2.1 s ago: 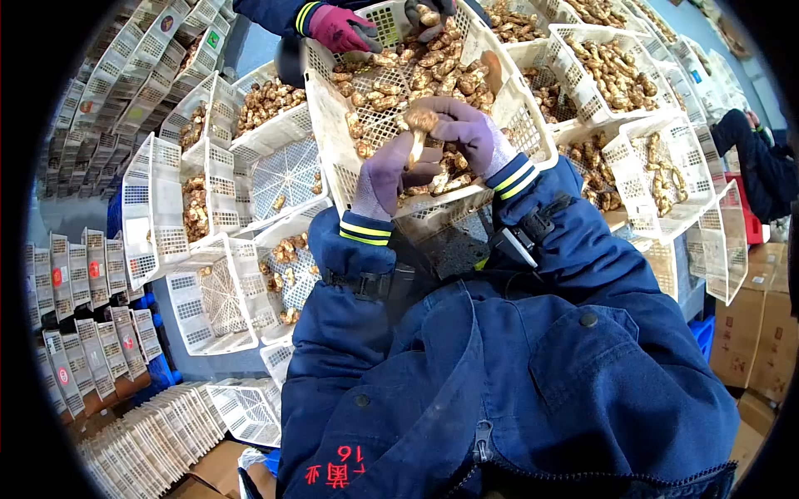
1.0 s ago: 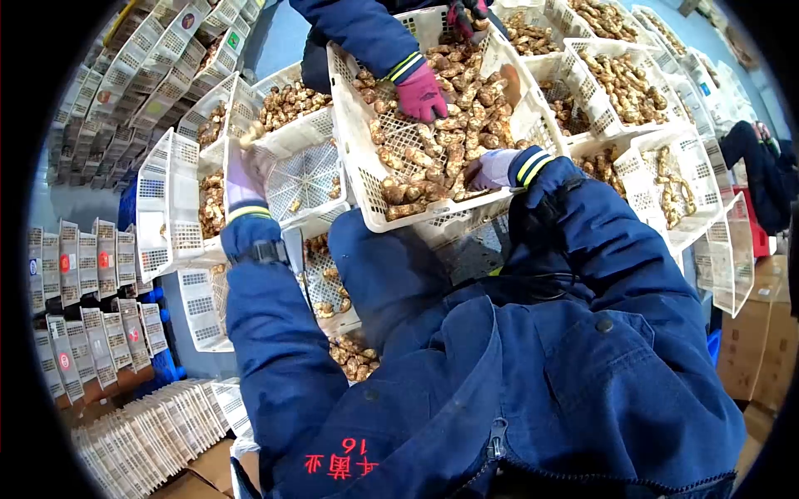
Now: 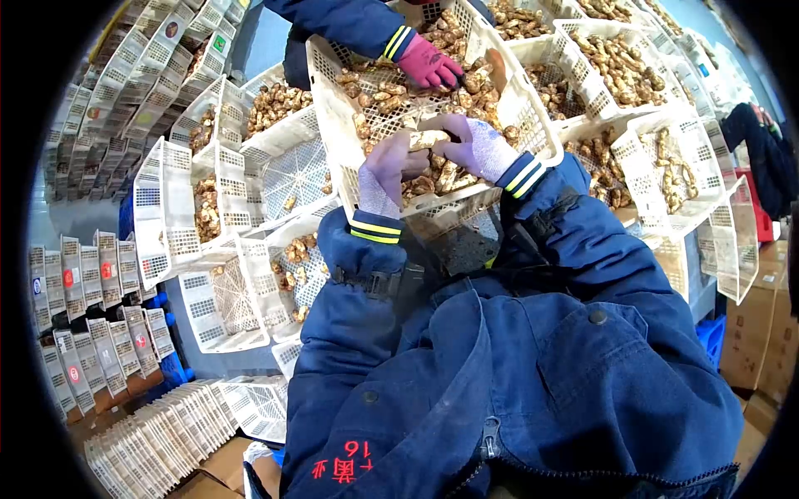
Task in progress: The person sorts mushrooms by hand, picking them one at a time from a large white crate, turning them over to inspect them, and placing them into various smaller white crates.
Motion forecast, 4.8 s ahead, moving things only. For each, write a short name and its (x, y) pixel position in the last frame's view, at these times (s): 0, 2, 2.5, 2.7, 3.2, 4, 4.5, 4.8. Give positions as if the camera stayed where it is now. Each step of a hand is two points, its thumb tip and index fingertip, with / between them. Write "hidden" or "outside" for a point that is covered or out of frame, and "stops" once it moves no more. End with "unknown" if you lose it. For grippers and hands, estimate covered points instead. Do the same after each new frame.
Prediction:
small brown-capped mushroom: hidden hidden hidden hidden hidden (348, 149) (374, 146) (378, 155)
mottled brown mushroom: hidden hidden hidden hidden hidden (365, 146) (395, 155) (424, 153)
left hand: (403, 132)/(415, 135) (353, 157)/(353, 142) (350, 155)/(348, 140) (328, 168)/(321, 154) (320, 169)/(320, 155) (324, 168)/(321, 151) (378, 143)/(392, 136) (362, 142)/(383, 134)
right hand: (436, 147)/(426, 126) (466, 155)/(455, 143) (412, 122)/(398, 112) (385, 130)/(383, 123) (387, 150)/(385, 138) (370, 135)/(353, 133) (405, 147)/(382, 128) (420, 130)/(402, 112)

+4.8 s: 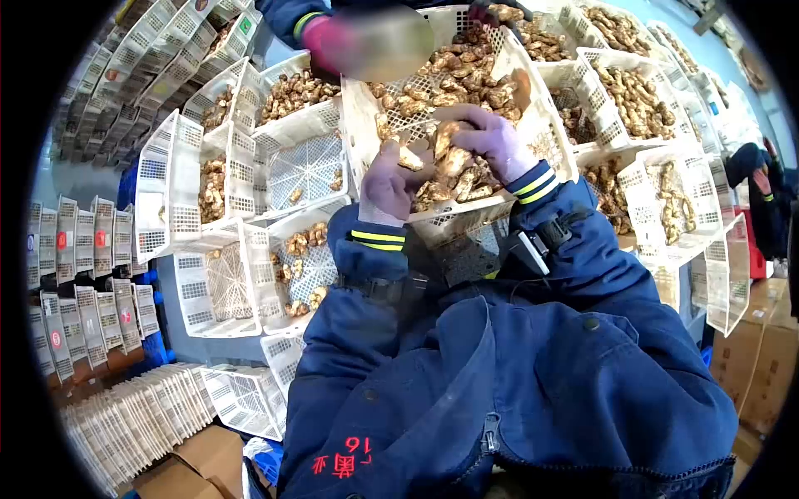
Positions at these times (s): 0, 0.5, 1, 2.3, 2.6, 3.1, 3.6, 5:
mottled brown mushroom: (453, 160) (436, 166) (431, 174) hidden hidden hidden hidden hidden
slender mottled mushroom: (444, 135) (417, 138) (449, 99) hidden hidden hidden hidden hidden
left hand: (393, 141)/(413, 136) (392, 150)/(424, 135) (413, 160)/(412, 133) (268, 99)/(273, 99) (340, 146)/(345, 134) (340, 157)/(340, 141) (333, 156)/(340, 141) (380, 152)/(378, 137)
right hand: (453, 137)/(436, 117) (430, 140)/(410, 117) (463, 98)/(449, 81) (466, 158)/(456, 147) (456, 138)/(447, 128) (382, 186)/(392, 183) (394, 203)/(398, 189) (448, 143)/(419, 134)

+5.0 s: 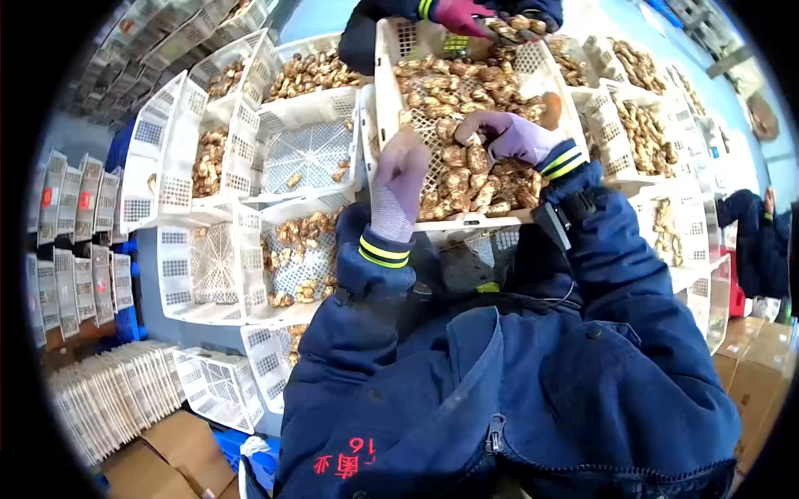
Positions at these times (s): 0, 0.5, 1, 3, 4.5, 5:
brown-capped mushroom: (476, 155) (499, 142) (491, 157) (488, 149) (490, 153) (489, 162)
left hand: (419, 153)/(416, 137) (462, 152)/(478, 142) (479, 167)/(487, 152) (474, 143)/(475, 124) (483, 164)/(482, 153) (480, 165)/(497, 176)
right hand: (490, 157)/(461, 142) (532, 145)/(517, 132) (515, 156)/(498, 158) (503, 161)/(487, 145) (516, 152)/(498, 136) (518, 149)/(494, 130)

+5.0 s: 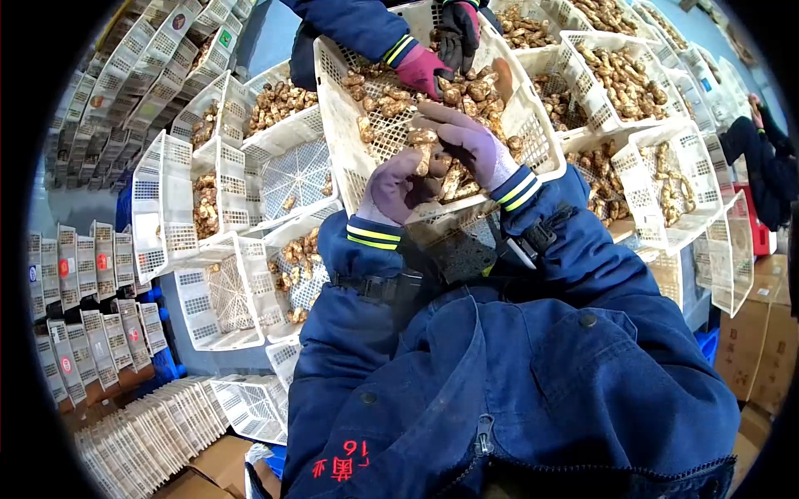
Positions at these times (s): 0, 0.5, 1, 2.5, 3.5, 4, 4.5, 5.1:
large thick mushroom: hidden hidden hidden hidden hidden hidden (465, 150) (438, 123)
left hand: (415, 155)/(438, 160) (416, 150)/(435, 155) (399, 144)/(424, 154) (370, 148)/(346, 115) (453, 169)/(437, 140) (475, 186)/(479, 159) (469, 181)/(477, 157) (418, 124)/(423, 114)
right hand: (446, 128)/(423, 116) (450, 118)/(435, 124) (451, 117)/(435, 123) (523, 105)/(510, 92) (518, 135)/(515, 118) (517, 135)/(515, 117) (518, 132)/(513, 118) (445, 148)/(446, 136)

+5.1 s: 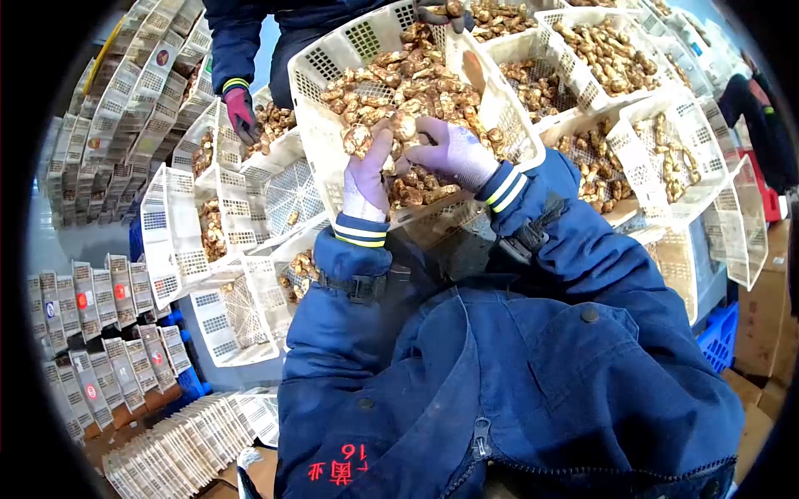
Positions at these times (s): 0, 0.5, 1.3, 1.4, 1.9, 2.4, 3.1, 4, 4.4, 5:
large thick mushroom: (402, 130) (421, 128) (430, 128) (430, 128) (427, 125) (429, 121) hidden hidden hidden hidden
long-stemmed mushroom: (358, 140) (379, 154) (381, 155) (382, 155) (384, 155) (387, 159) (394, 156) (382, 139) (391, 138) (408, 135)
small tan mushroom: hidden hidden hidden hidden hidden hidden hidden (452, 137) (283, 143) hidden
left hand: (380, 134)/(388, 123) (371, 158)/(374, 136) (369, 153)/(380, 134) (370, 153)/(380, 135) (377, 161)/(382, 140) (373, 155)/(386, 138) (377, 155)/(394, 140) (385, 159)/(389, 137) (388, 162)/(391, 137) (372, 144)/(386, 136)
right hand: (410, 154)/(413, 140) (433, 124)/(432, 140) (440, 118)/(422, 123) (446, 117)/(419, 122) (442, 125)/(420, 125) (447, 131)/(434, 122) (438, 118)/(426, 90) (451, 121)/(435, 126) (363, 126)/(358, 99) (428, 119)/(410, 105)

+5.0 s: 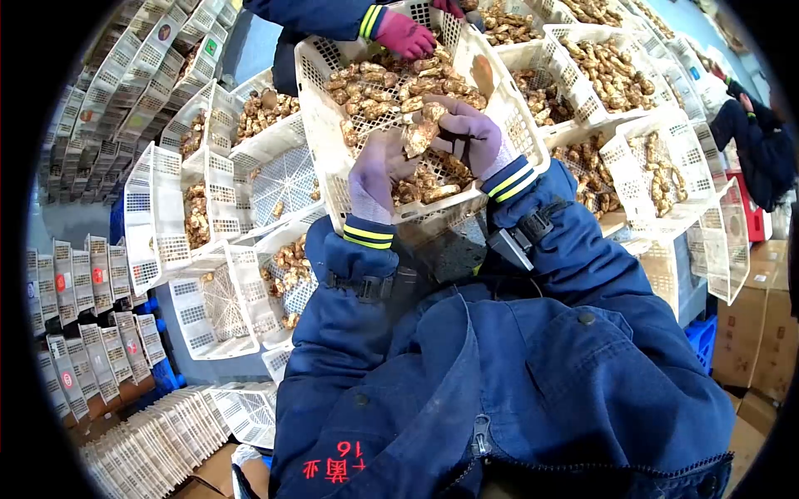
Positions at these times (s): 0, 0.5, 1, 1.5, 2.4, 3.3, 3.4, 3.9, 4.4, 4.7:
long-stemmed mushroom: (422, 130) (422, 128) (577, 130) hidden hidden hidden hidden hidden hidden hidden
short pale mushroom: hidden hidden hidden hidden (355, 152) (379, 149) (384, 152) (374, 157) (392, 150) (398, 129)
long tan mushroom: hidden hidden hidden hidden hidden (395, 124) (402, 121) (445, 114) hidden hidden
left hand: (385, 135)/(396, 129) (408, 156)/(409, 138) (380, 134)/(386, 125) (384, 140)/(392, 133) (378, 151)/(365, 140) (397, 149)/(398, 139) (403, 151)/(399, 141) (353, 138)/(379, 130) (382, 142)/(388, 130) (400, 147)/(402, 127)
right hand: (446, 116)/(427, 100) (438, 137)/(419, 106) (591, 110)/(574, 74) (461, 122)/(447, 116) (437, 145)/(432, 147) (422, 138)/(403, 126) (419, 150)/(399, 137) (470, 105)/(437, 103) (474, 119)/(465, 103) (405, 149)/(409, 123)

